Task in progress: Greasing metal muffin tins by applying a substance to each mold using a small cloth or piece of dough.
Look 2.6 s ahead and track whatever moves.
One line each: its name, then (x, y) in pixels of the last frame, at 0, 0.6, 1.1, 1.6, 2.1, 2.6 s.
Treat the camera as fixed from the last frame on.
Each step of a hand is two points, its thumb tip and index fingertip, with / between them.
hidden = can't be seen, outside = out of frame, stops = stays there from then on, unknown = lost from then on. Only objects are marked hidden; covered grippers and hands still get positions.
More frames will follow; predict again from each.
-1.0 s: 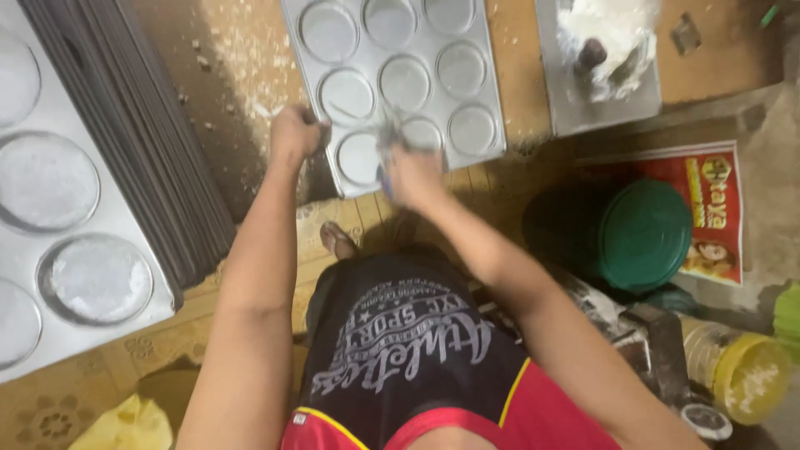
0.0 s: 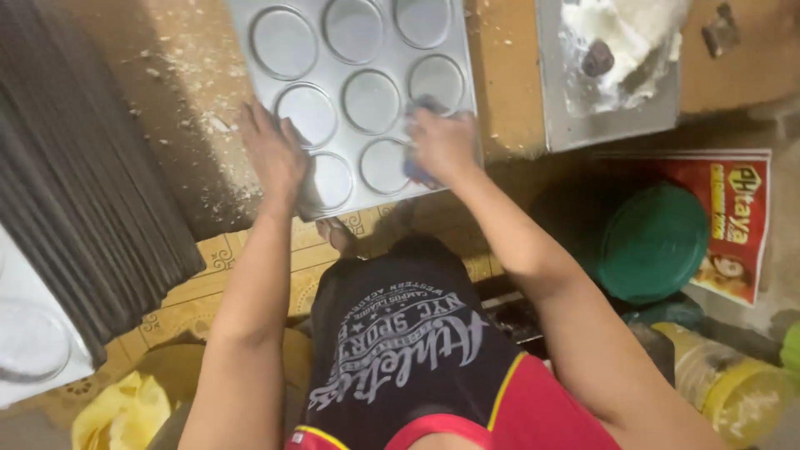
small blue-gray greasing cloth: (422, 135) (429, 145) (426, 135) (449, 141) (449, 137) (414, 177)
right hand: (354, 134)/(357, 139) (415, 131)/(421, 128) (419, 139)/(410, 137) (448, 137)/(441, 125) (454, 131)/(448, 125) (407, 192)/(410, 185)

